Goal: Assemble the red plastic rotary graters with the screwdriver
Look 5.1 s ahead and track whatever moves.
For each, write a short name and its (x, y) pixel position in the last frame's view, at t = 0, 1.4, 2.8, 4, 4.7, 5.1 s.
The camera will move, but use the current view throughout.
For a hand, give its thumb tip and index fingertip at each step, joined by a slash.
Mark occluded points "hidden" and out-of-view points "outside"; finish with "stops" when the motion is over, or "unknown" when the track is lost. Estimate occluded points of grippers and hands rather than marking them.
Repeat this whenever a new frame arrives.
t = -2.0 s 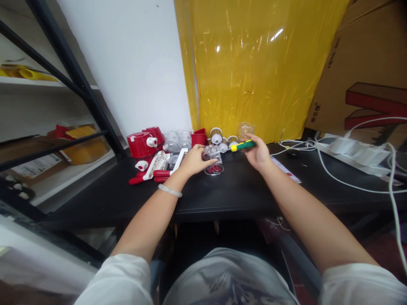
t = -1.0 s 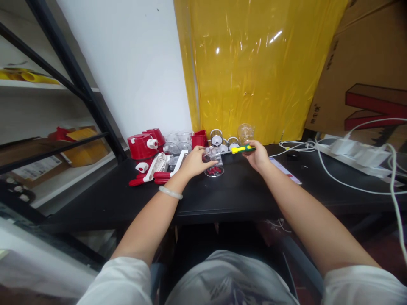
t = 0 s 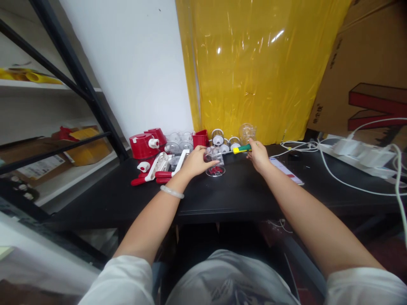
right hand: (247, 136)/(250, 144) (249, 137)/(251, 143) (248, 139)/(251, 142) (256, 132)/(250, 142) (253, 137)/(250, 142) (250, 140)/(250, 142)

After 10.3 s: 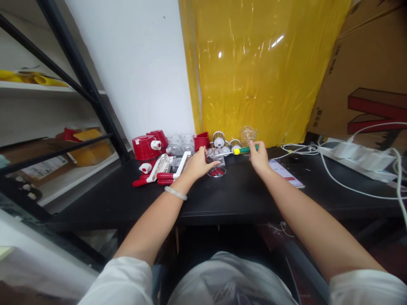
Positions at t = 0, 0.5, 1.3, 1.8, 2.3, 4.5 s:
left hand: (219, 163)/(208, 154) (214, 157)/(208, 154) (209, 152)/(208, 156) stops

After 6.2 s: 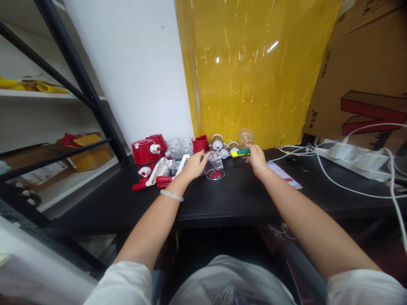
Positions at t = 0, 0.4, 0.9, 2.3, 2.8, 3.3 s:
right hand: (247, 142)/(249, 148) (250, 143)/(249, 148) (250, 147)/(248, 146) (250, 151)/(250, 145) (248, 143)/(249, 146) (249, 147)/(250, 144)

